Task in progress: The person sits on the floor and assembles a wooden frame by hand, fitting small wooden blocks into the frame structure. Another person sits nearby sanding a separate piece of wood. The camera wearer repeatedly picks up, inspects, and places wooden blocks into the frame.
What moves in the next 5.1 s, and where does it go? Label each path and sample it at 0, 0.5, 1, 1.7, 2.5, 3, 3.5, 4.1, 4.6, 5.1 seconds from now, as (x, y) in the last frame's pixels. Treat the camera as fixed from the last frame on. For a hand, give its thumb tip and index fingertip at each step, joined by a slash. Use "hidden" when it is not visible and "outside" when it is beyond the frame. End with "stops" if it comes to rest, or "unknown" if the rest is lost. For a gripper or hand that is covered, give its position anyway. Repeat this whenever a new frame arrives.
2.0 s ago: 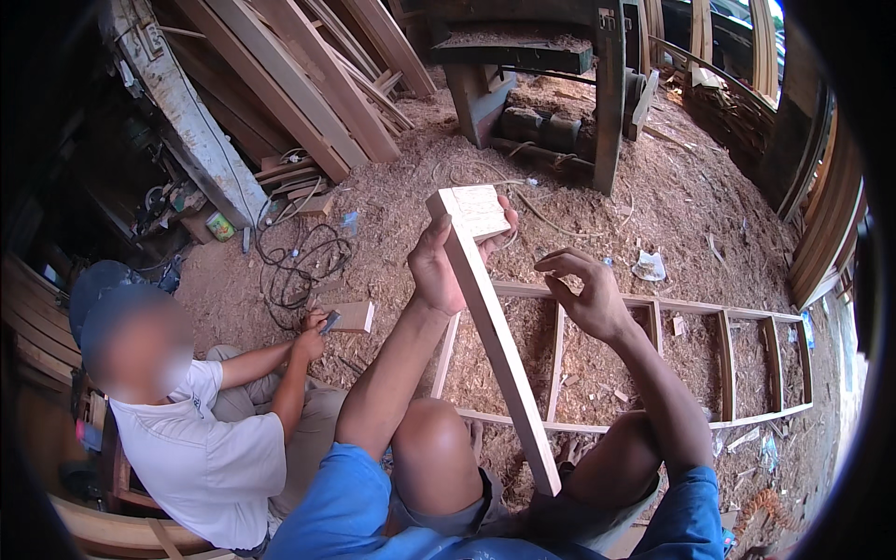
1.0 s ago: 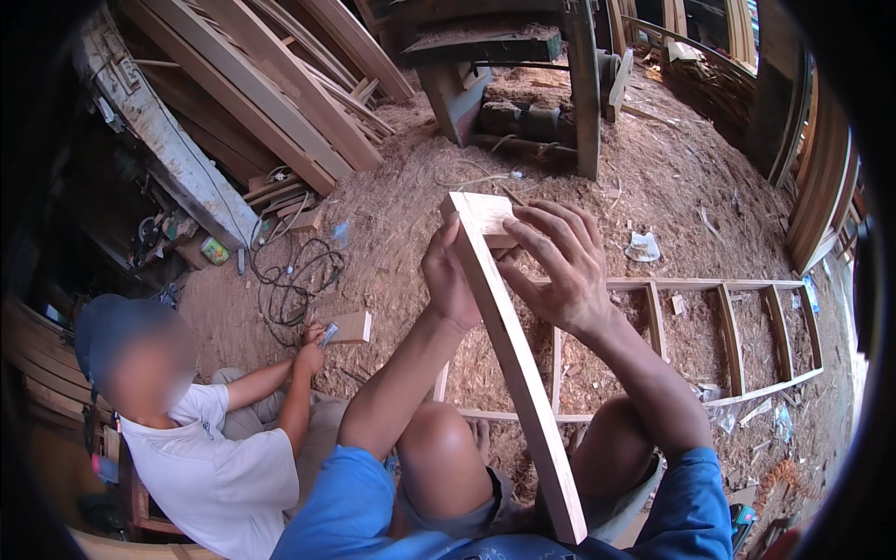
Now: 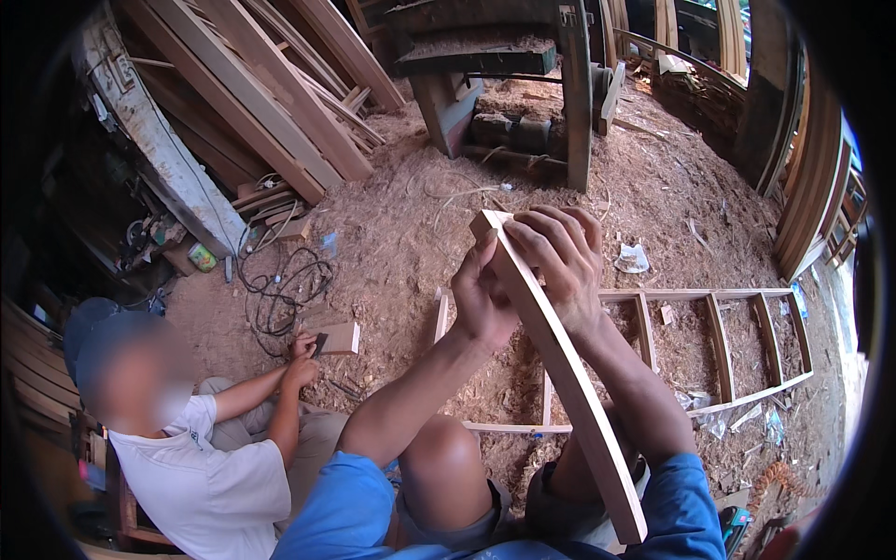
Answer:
curved wooden strip with end block: (549, 336) (582, 337) (584, 336) (423, 325) (402, 347) (504, 223) (489, 285) (437, 345) (503, 299) (494, 284)
left hand: (482, 236)/(519, 225) (522, 248)/(537, 230) (531, 249)/(547, 231) (376, 225)/(434, 197) (355, 273)/(441, 215) (519, 250)/(444, 144) (506, 301)/(450, 227) (412, 290)/(459, 226) (516, 313)/(471, 237) (515, 283)/(468, 233)
right hand: (511, 266)/(516, 226) (528, 253)/(534, 220) (531, 250)/(541, 228) (521, 262)/(536, 202) (527, 257)/(528, 227) (549, 245)/(548, 221) (543, 258)/(533, 230) (514, 269)/(507, 244) (539, 255)/(526, 235) (570, 276)/(519, 219)

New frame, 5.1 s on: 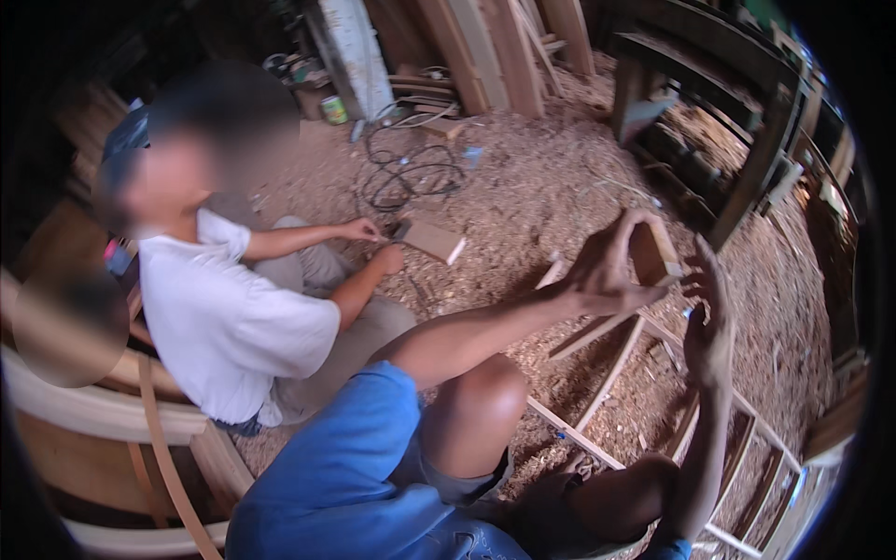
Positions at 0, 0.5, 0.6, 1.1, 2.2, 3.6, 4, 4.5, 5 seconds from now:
curved wooden strip with end block: (647, 280) (646, 269) (648, 270) (646, 268) (653, 291) (664, 320) (651, 330) (665, 315) (662, 317)
left hand: (663, 291)/(651, 222) (657, 287)/(646, 227) (658, 288)/(646, 228) (656, 286)/(643, 231) (657, 313)/(659, 247) (665, 343)/(673, 232) (659, 345)/(668, 238) (632, 303)/(668, 285) (646, 316)/(676, 283)
right hand: (703, 315)/(699, 240) (694, 309)/(691, 240) (683, 319)/(672, 250) (678, 313)/(670, 256) (698, 288)/(692, 253) (666, 326)/(690, 252) (669, 308)/(698, 252) (688, 286)/(724, 246) (680, 291)/(716, 250)

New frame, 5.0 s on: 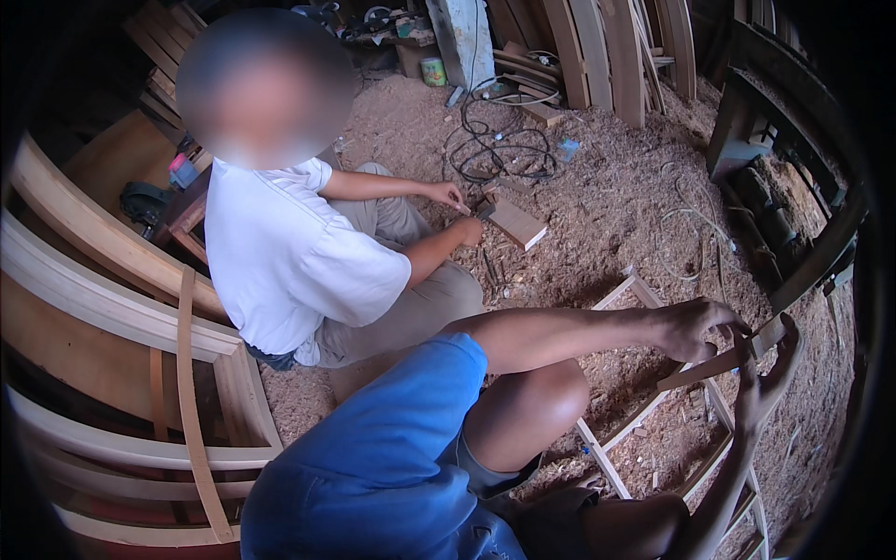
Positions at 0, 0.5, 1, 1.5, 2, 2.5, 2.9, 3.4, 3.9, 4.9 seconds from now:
curved wooden strip with end block: (722, 363) (722, 364) (722, 365) (724, 363) (733, 350) (739, 346) (731, 343) (721, 361) (711, 371) (712, 369)
left hand: (708, 357)/(743, 333) (718, 353)/(750, 329) (715, 341)/(740, 340) (712, 343)/(745, 333) (714, 337)/(736, 329) (742, 333)/(741, 317) (733, 301)/(737, 318) (711, 362)/(736, 345) (697, 371)/(725, 366) (707, 363)/(717, 367)
right hand: (747, 342)/(785, 313) (746, 343)/(779, 316) (742, 343)/(778, 317) (747, 340)/(781, 316) (722, 350)/(771, 318) (714, 353)/(781, 315) (707, 352)/(771, 313) (694, 377)/(765, 331) (682, 389)/(758, 344) (679, 388)/(752, 340)

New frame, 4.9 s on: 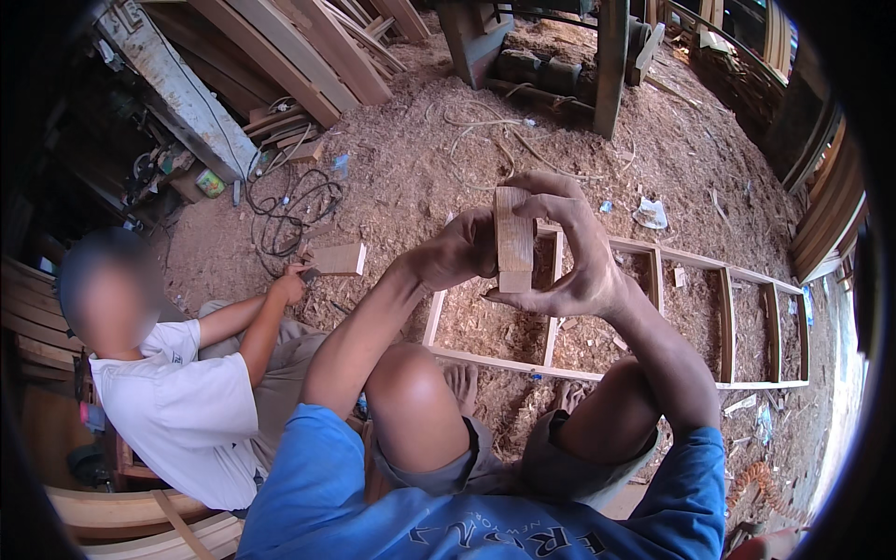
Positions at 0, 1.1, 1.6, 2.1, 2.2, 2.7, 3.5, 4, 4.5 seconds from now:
curved wooden strip with end block: (514, 252) (524, 254) (517, 260) (510, 263) (510, 263) (523, 244) (505, 264) (422, 280) (471, 308)
left hand: (496, 255)/(533, 241) (514, 213)/(547, 200) (515, 211)/(537, 218) (505, 206)/(531, 216) (505, 205)/(534, 216) (531, 264)/(507, 172) (513, 207)/(501, 172) (391, 209)/(475, 159) (469, 245)/(520, 180)
right hand: (499, 292)/(516, 198) (534, 216)/(566, 142) (515, 203)/(540, 160) (510, 199)/(530, 159) (511, 201)/(531, 160) (515, 211)/(542, 152) (557, 172)/(543, 150) (524, 216)/(526, 150) (502, 261)/(478, 180)

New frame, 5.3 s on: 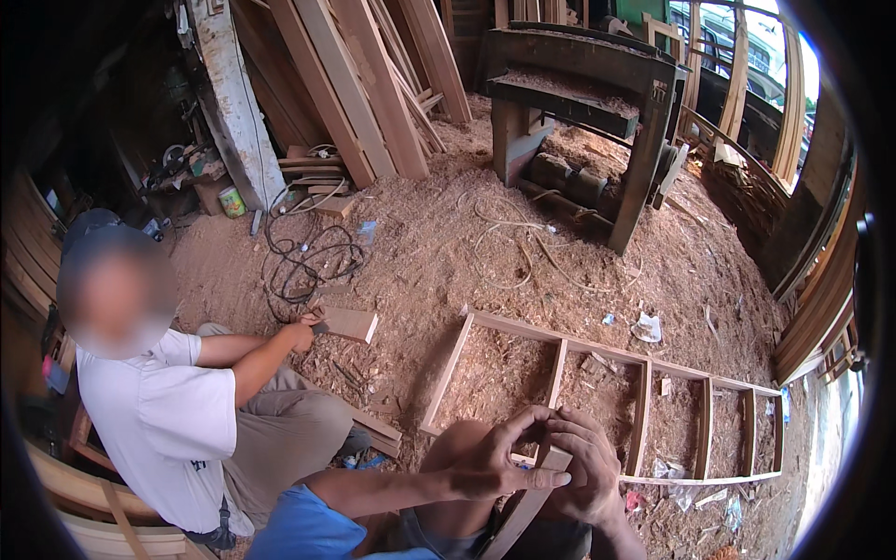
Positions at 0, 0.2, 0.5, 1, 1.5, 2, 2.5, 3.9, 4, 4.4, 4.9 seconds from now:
curved wooden strip with end block: (529, 504) (525, 505) (523, 514) (506, 332) (561, 295) (562, 312) (568, 326) (579, 304) stops
left hand: (557, 482)/(564, 421) (555, 486)/(563, 427) (552, 496)/(563, 434) (531, 317)/(494, 243) (575, 319)/(553, 251) (568, 326)/(552, 277) (580, 343)/(562, 281) (594, 323)/(572, 281) stops
right hand: (545, 472)/(553, 435) (545, 471)/(551, 441) (541, 479)/(549, 452) (637, 332)/(647, 285) (578, 281)/(573, 263) (569, 352)/(562, 330) (561, 380)/(558, 363) (574, 321)/(596, 303) stops

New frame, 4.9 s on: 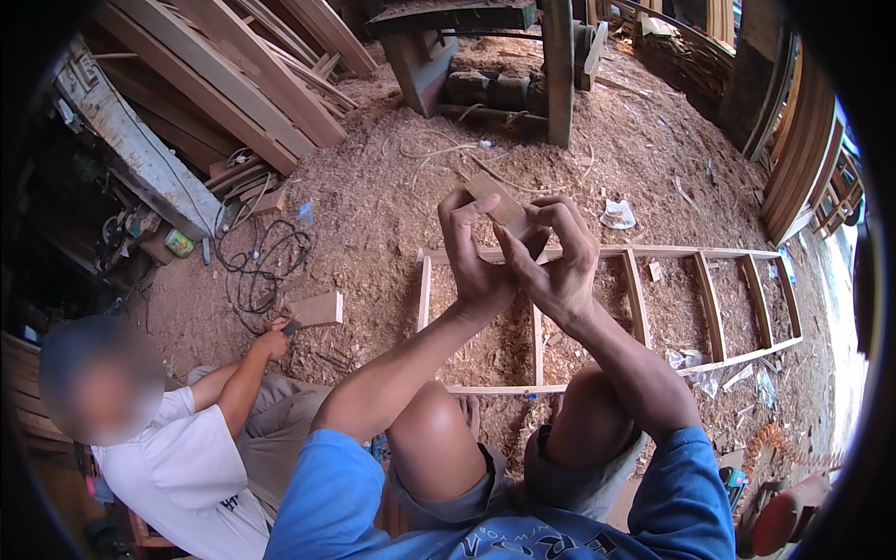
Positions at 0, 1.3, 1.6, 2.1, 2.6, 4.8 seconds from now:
curved wooden strip with end block: (510, 216) (482, 297) (439, 310) (450, 313) (454, 324) (464, 314)
left hand: (539, 236)/(491, 200) (447, 210)/(455, 184) (407, 212)/(462, 180) (422, 223)/(479, 189) (424, 220)/(479, 190) (432, 214)/(442, 183)
right hand: (504, 237)/(531, 217) (531, 224)/(529, 217) (521, 240)/(524, 211) (494, 270)/(523, 190) (480, 287)/(483, 194) (464, 253)/(454, 220)

